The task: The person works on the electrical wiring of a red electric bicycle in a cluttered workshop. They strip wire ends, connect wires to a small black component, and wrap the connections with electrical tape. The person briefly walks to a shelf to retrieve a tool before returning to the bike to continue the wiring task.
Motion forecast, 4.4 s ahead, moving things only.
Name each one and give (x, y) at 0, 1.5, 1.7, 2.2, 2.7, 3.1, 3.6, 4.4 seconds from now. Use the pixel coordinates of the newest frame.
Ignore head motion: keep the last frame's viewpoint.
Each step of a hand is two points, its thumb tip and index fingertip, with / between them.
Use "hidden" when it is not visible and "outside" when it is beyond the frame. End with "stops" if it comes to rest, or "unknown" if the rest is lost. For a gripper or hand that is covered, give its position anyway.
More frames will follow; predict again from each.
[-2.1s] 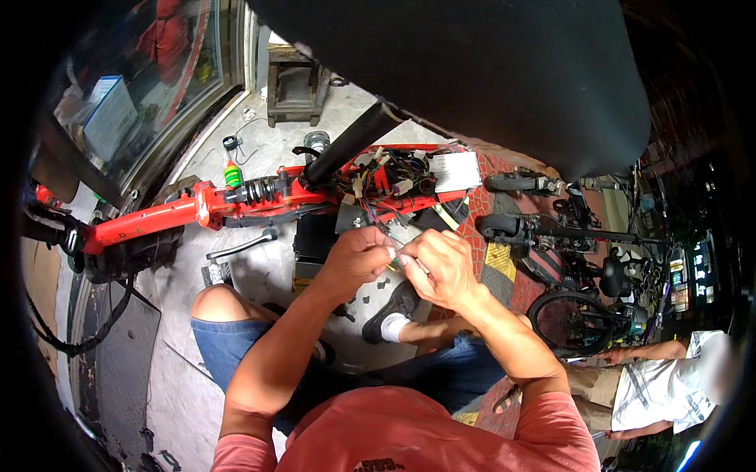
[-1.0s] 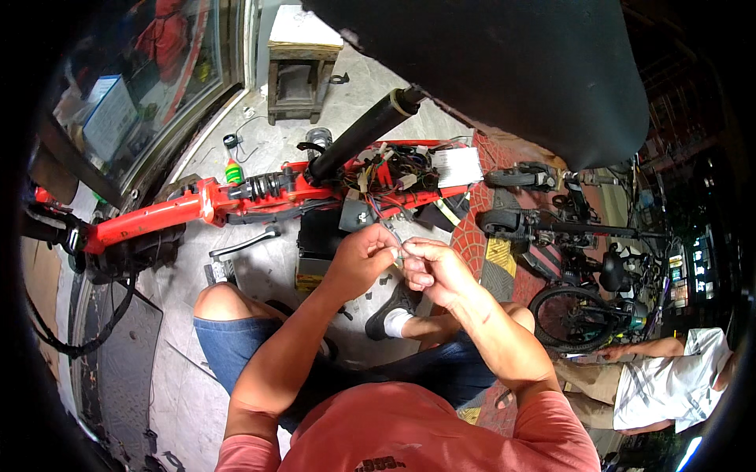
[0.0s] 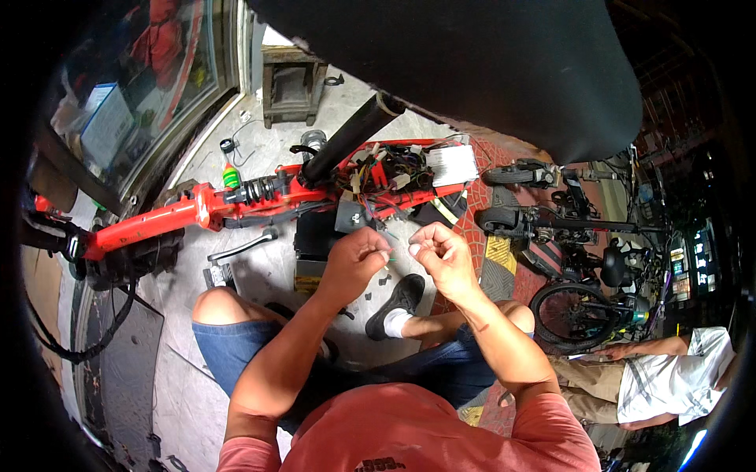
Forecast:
thin colored wires with small black connector: (387, 242) (379, 253) (381, 254) (377, 253) (376, 252) (376, 251) (375, 246) (372, 246)
left hand: (384, 257)/(387, 252) (375, 256)/(389, 250) (370, 254)/(387, 248) (370, 253)/(377, 249) (366, 254)/(376, 249) (369, 256)/(375, 248) (374, 256)/(377, 253) (374, 261)/(380, 259)
right hand: (413, 247)/(414, 244) (401, 263)/(404, 261) (400, 264)/(402, 261) (400, 260)/(404, 259) (394, 256)/(394, 257) (394, 264)/(396, 262) (391, 250)/(390, 250) (381, 249)/(375, 248)

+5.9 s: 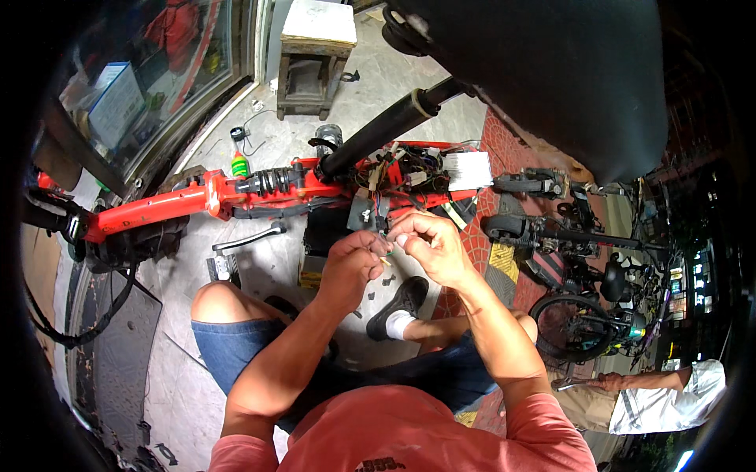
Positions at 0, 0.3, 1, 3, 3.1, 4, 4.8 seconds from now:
left hand: (373, 260)/(379, 254) (371, 253)/(376, 249) (380, 251)/(386, 251) (387, 249)/(383, 248) (387, 247)/(382, 246) (368, 243)/(375, 241) (378, 263)/(381, 248)

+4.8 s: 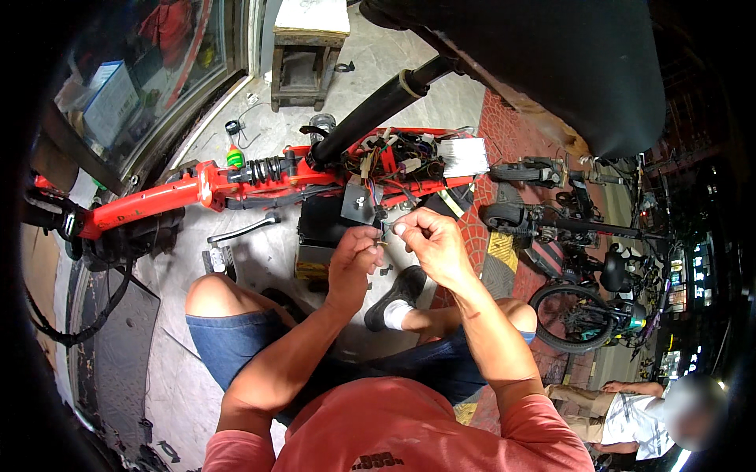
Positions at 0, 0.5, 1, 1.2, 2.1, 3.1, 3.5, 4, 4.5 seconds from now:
left hand: (373, 251)/(377, 236) (374, 247)/(380, 238) (373, 234)/(375, 239) (370, 237)/(373, 240) (375, 237)/(385, 237) (380, 243)/(387, 245) (391, 248)/(389, 247) (382, 248)/(382, 246) (376, 241)/(375, 241)
right hand: (400, 228)/(398, 230) (399, 238)/(398, 231) (388, 244)/(391, 235) (392, 240)/(395, 228) (399, 239)/(406, 221) (394, 235)/(399, 230) (398, 235)/(403, 233) (396, 237)/(396, 238) (392, 237)/(390, 237)

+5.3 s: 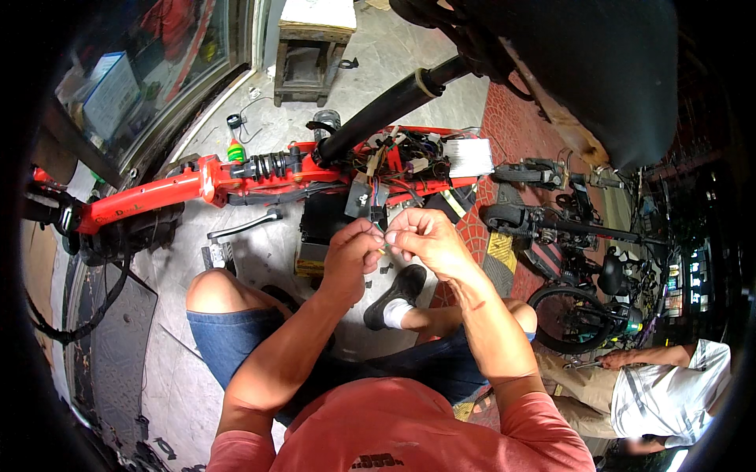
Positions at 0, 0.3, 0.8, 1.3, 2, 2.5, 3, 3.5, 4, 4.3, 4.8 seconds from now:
thin colored wires with small black connector: (382, 232) (381, 232) (384, 231) (390, 230) (393, 230) (395, 232) stops
left hand: (377, 240)/(377, 240) (374, 240)/(375, 240) (378, 236)/(378, 235) (386, 237)/(386, 231) (388, 239)/(387, 231) (387, 237)/(385, 231) (392, 238)/(391, 232) stops
right hand: (391, 239)/(390, 238) (392, 238)/(388, 237) (394, 235)/(391, 238) (401, 234)/(398, 237) (402, 231)/(406, 238) (409, 240)/(414, 236) (404, 234)/(406, 240) (411, 240)/(415, 235) (406, 230)/(408, 238) stops

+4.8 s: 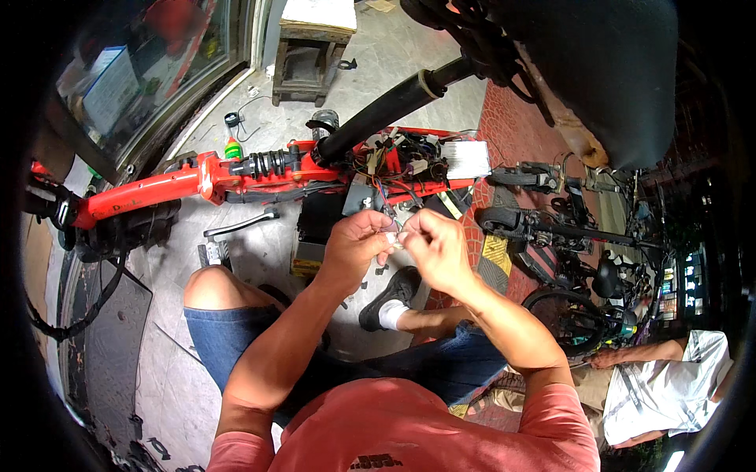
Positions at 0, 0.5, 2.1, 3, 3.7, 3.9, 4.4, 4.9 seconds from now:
thin colored wires with small black connector: (397, 232) (396, 234) (399, 232) (390, 234) stops
right hand: (408, 234)/(410, 235) (409, 242)/(413, 235) (405, 236)/(406, 241) (403, 249)/(411, 248) (395, 240)/(400, 239) (390, 238)/(390, 246) (395, 232)/(392, 240) (394, 234)/(390, 239)

